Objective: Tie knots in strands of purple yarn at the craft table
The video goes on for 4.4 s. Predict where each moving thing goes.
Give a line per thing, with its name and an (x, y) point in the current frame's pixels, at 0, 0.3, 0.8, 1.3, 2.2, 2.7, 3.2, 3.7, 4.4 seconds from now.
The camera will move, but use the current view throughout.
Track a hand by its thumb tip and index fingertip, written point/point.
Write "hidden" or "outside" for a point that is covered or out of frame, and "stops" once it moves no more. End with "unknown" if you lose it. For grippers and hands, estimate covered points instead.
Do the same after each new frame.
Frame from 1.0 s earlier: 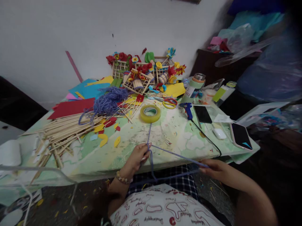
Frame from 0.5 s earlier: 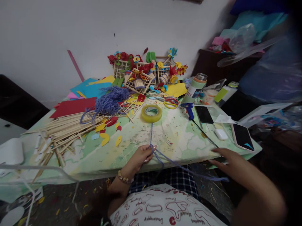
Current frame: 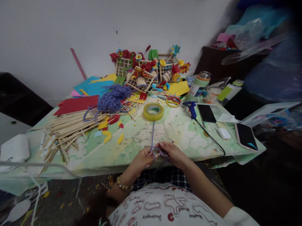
purple yarn strands: (152, 148) (155, 150) (156, 152) (157, 152) (158, 151) (153, 153) (152, 155) (150, 152) (156, 156)
left hand: (160, 154)/(157, 154) (163, 161)/(156, 160) (158, 164)/(153, 164) (155, 162)/(154, 161) (148, 168)/(153, 165) (159, 168)/(150, 165) (156, 168)/(149, 167) (155, 167)/(146, 166) (152, 171)/(151, 172)
right hand: (159, 143)/(156, 147) (163, 147)/(165, 155) (162, 159)/(160, 160) (156, 163)/(164, 159) (158, 162)/(166, 159) (166, 166)/(172, 167) (212, 174)/(209, 173) (160, 153)/(161, 155) (156, 169)/(155, 165)

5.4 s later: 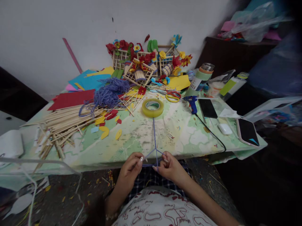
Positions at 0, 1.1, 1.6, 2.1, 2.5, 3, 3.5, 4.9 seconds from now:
purple yarn strands: (156, 150) (154, 153) (153, 154) (150, 152) (154, 156) (155, 152) (159, 151) (160, 152)
left hand: (142, 161)/(143, 168) (154, 176)/(145, 171) (154, 177)/(146, 172) (151, 176)/(143, 172) (153, 175)/(147, 173) (149, 162)/(147, 161) (140, 155)/(136, 169) (158, 173)/(152, 174)
right hand: (154, 169)/(164, 162) (189, 169)/(194, 174) (198, 171)/(202, 177) (163, 157)/(165, 157) (157, 174)/(154, 171) (154, 170)/(164, 163) (159, 167)/(167, 162) (179, 160)/(177, 163)

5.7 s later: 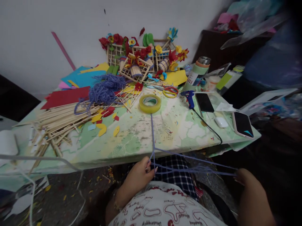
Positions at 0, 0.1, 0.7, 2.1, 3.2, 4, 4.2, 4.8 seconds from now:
purple yarn strands: (154, 151) (152, 151) (151, 148) (156, 144) (147, 149) (146, 149) (147, 150) (145, 144)
left hand: (155, 169)/(148, 169) (155, 169)/(148, 170) (156, 168)/(147, 168) (141, 148)/(143, 157) (154, 162)/(141, 160) (152, 164)/(141, 161) (154, 165)/(142, 162) (151, 159)/(139, 157)

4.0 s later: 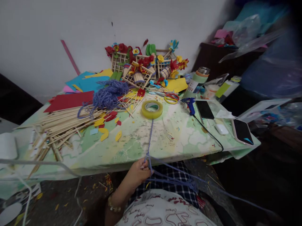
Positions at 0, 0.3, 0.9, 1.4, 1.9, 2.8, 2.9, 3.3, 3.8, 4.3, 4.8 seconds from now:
purple yarn strands: (149, 155) (150, 156) (148, 150) (154, 154) (161, 150) (158, 152) (157, 153) (158, 153) (154, 154) (156, 156) (160, 154)
left hand: (155, 171)/(143, 167) (157, 172)/(145, 168) (155, 165)/(142, 163) (150, 165)/(149, 164) (150, 160)/(150, 167) (159, 167)/(156, 162) (161, 167)/(153, 164) (155, 167)/(148, 167) (154, 168)/(149, 166) (150, 170)/(150, 163) (142, 159)/(143, 167)

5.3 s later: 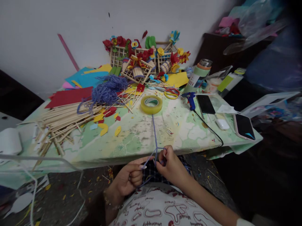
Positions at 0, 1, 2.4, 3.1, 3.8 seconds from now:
left hand: (143, 167)/(150, 160) (152, 163)/(148, 160) (145, 156)/(145, 164) (145, 166)/(149, 162) (151, 161)/(147, 163)
right hand: (159, 162)/(163, 156) (168, 154)/(162, 155) (157, 165)/(165, 164) (155, 167)/(162, 166) (167, 168)/(165, 167)

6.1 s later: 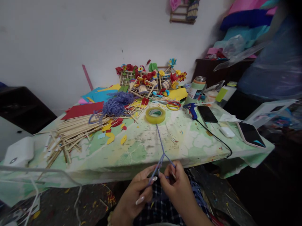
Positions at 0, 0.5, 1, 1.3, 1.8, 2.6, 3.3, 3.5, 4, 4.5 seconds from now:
purple yarn strands: (164, 154) (158, 158) (160, 159) (157, 160) (160, 161) (165, 156) (163, 157) (163, 157) (160, 158) (160, 163)
left hand: (156, 180)/(161, 173) (161, 178)/(147, 178) (156, 184)/(151, 182) (156, 183)/(150, 182) (156, 184)/(153, 182) (140, 164)/(141, 175) (157, 180)/(161, 172) (163, 175)/(153, 170) (158, 177)/(155, 173) (158, 188)/(156, 182)
right hand: (161, 174)/(169, 176) (169, 176)/(171, 179) (180, 174)/(176, 181) (180, 171)/(173, 169) (161, 182)/(165, 177) (164, 173)/(170, 173) (162, 174)/(168, 174) (164, 175)/(171, 176) (180, 160)/(179, 172) (167, 182)/(163, 181)

